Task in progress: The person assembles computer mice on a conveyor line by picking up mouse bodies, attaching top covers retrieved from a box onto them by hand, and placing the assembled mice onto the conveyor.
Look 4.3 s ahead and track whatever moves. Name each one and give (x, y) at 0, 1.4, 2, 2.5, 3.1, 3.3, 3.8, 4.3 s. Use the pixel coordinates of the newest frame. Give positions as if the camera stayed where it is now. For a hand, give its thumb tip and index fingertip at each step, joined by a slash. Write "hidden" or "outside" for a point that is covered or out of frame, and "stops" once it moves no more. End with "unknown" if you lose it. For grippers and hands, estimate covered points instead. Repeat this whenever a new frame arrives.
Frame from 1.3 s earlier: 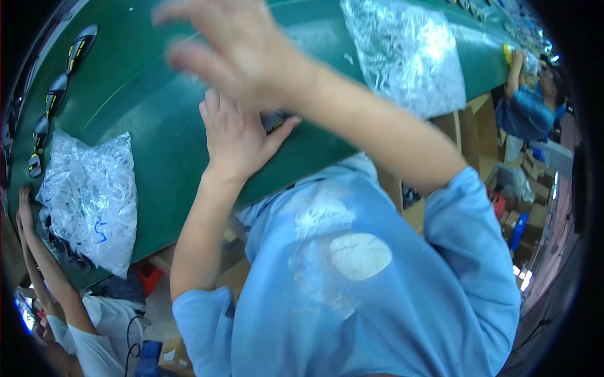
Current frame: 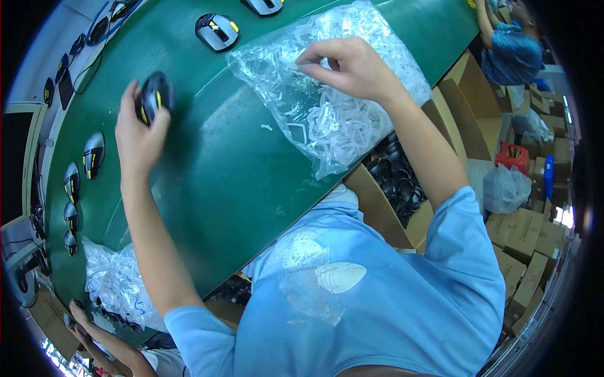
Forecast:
grey and black mouse with yellow buttons: (154, 97) (201, 190) (220, 184) (221, 186) (200, 189) (197, 189) (196, 188) (226, 188)
translucent white plastic strip: hidden (208, 207) (218, 188) (221, 191) hidden hidden hidden hidden
grey mouse top cover: hidden hidden hidden hidden hidden hidden (381, 151) (264, 186)
left hand: (160, 106)/(134, 81) (204, 217)/(213, 203) (235, 192)/(207, 161) (235, 192)/(214, 165) (208, 192)/(187, 169) (204, 190)/(185, 168) (207, 193)/(186, 169) (239, 199)/(217, 164)
right hand: (307, 71)/(302, 64) (230, 207)/(224, 204) (236, 187)/(225, 183) (252, 204)/(226, 189) (326, 196)/(324, 190) (378, 150)/(377, 150) (380, 151)/(380, 149) (272, 170)/(256, 167)

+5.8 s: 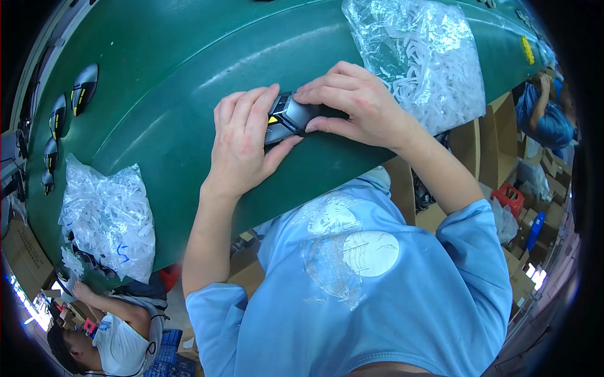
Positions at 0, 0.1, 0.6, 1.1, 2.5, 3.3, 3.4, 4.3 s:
grey and black mouse with yellow buttons: (281, 119) (282, 118) (286, 134) (285, 128) (289, 138) (290, 145) stops
grey mouse top cover: (301, 111) (301, 111) (315, 129) (317, 134) (314, 130) (310, 119) stops
left hand: (290, 137)/(276, 86) (292, 136)/(278, 87) (311, 153)/(293, 110) (311, 157)/(298, 110) (303, 151)/(293, 102) (306, 142)/(295, 106) (307, 146)/(296, 111) (309, 143)/(294, 106)
right hand: (312, 125)/(300, 100) (314, 121)/(301, 97) (329, 142)/(318, 115) (331, 150)/(321, 120) (324, 144)/(311, 113) (332, 101)/(273, 37) (206, 135)/(195, 88) (316, 129)/(324, 107)

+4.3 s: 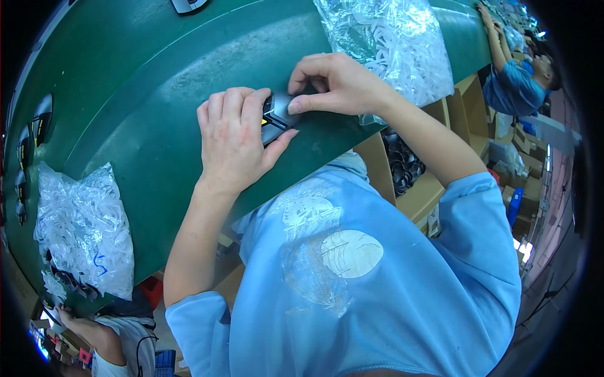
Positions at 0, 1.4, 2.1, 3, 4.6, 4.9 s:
grey and black mouse with yellow buttons: (273, 117) (62, 68) stops
grey and black mouse with yellow buttons: (190, 5) outside (250, 91) (241, 98) (238, 104) (246, 99)
translucent white plastic strip: hidden hidden (277, 91) (230, 107) hidden hidden
left hand: (285, 129)/(268, 91) outside (230, 123)/(212, 85) (242, 129)/(214, 84) (189, 125)/(174, 91) (194, 121)/(180, 87)
right hand: (291, 111)/(298, 91) (337, 67)/(343, 62) (290, 73)/(279, 70) (249, 107)/(245, 100) (370, 125)/(376, 121) (403, 132)/(402, 132)

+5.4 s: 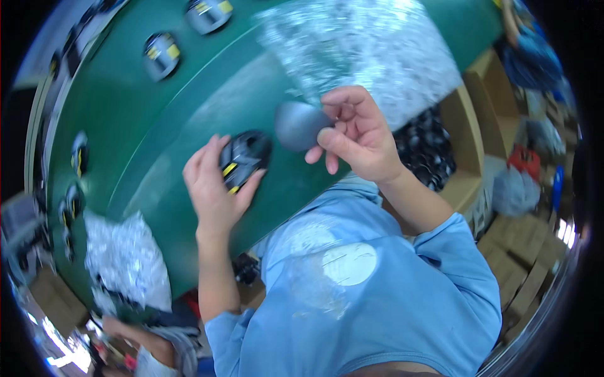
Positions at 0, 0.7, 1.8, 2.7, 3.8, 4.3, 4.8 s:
grey and black mouse with yellow buttons: (243, 158) (248, 156) (248, 156) (255, 157) (255, 152) (222, 153) (94, 152)
grey and black mouse with yellow buttons: (161, 55) (161, 55) (161, 55) (161, 55) (161, 55) (161, 55) (132, 83)
grey mouse top cover: (301, 125) (261, 144) (257, 145) (264, 145) (260, 141) (225, 143) hidden
left hand: (255, 170)/(219, 133) (260, 170)/(221, 129) (261, 171)/(226, 131) (267, 172)/(230, 131) (269, 156)/(244, 133) (231, 157)/(208, 136) (146, 79)/(112, 84)
right hand: (321, 132)/(316, 97) (275, 158)/(243, 132) (275, 151)/(253, 134) (280, 152)/(258, 134) (169, 122)/(142, 101) (296, 67)/(236, 12) (326, 40)/(326, 30)

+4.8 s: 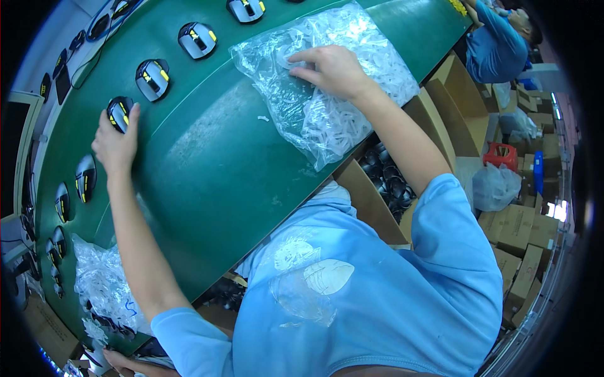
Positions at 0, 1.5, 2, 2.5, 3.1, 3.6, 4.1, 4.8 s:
grey and black mouse with yellow buttons: (120, 113) (174, 188) (174, 188) (193, 185) (173, 192) (170, 190) (226, 188) (221, 186)
translucent white plastic strip: hidden (189, 216) (176, 181) (194, 186) hidden hidden hidden hidden
grey mouse top cover: hidden hidden hidden hidden hidden hidden (244, 156) (239, 171)
left hand: (134, 109)/(101, 112) (194, 218)/(196, 210) (171, 214)/(165, 199) (212, 192)/(185, 171) (177, 195)/(154, 177) (173, 195)/(147, 175) (241, 194)/(219, 162) (243, 194)/(202, 156)
right hand: (296, 70)/(295, 61) (190, 221)/(180, 210) (197, 181)/(188, 177) (215, 184)/(195, 180) (334, 186)/(330, 180) (367, 153)/(370, 152) (265, 163)/(253, 150) (250, 179)/(227, 160)

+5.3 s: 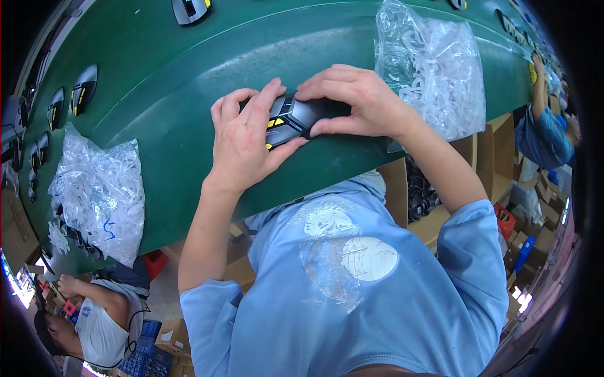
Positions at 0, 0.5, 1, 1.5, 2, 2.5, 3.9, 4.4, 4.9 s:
grey and black mouse with yellow buttons: (286, 119) (289, 118) (287, 126) (105, 70) (75, 103) stops
grey and black mouse with yellow buttons: outside outside outside outside outside (260, 83) (274, 112) (365, 122) (413, 129)
translucent white plastic strip: hidden hidden hidden hidden hidden (377, 109) (280, 118) hidden hidden
left hand: (298, 138)/(281, 80) (308, 130)/(292, 84) (308, 120)/(294, 83) (113, 58)/(94, 49) (178, 0)/(143, 7) (254, 104)/(249, 50) (276, 132)/(275, 94) (247, 123)/(242, 89) (243, 121)/(236, 85)
right hand: (318, 127)/(304, 97) (314, 119)/(304, 98) outside (423, 78)/(421, 73) (412, 85)/(412, 78) (390, 96)/(388, 87) (301, 127)/(286, 113) (319, 195)/(314, 188) (384, 154)/(390, 152)

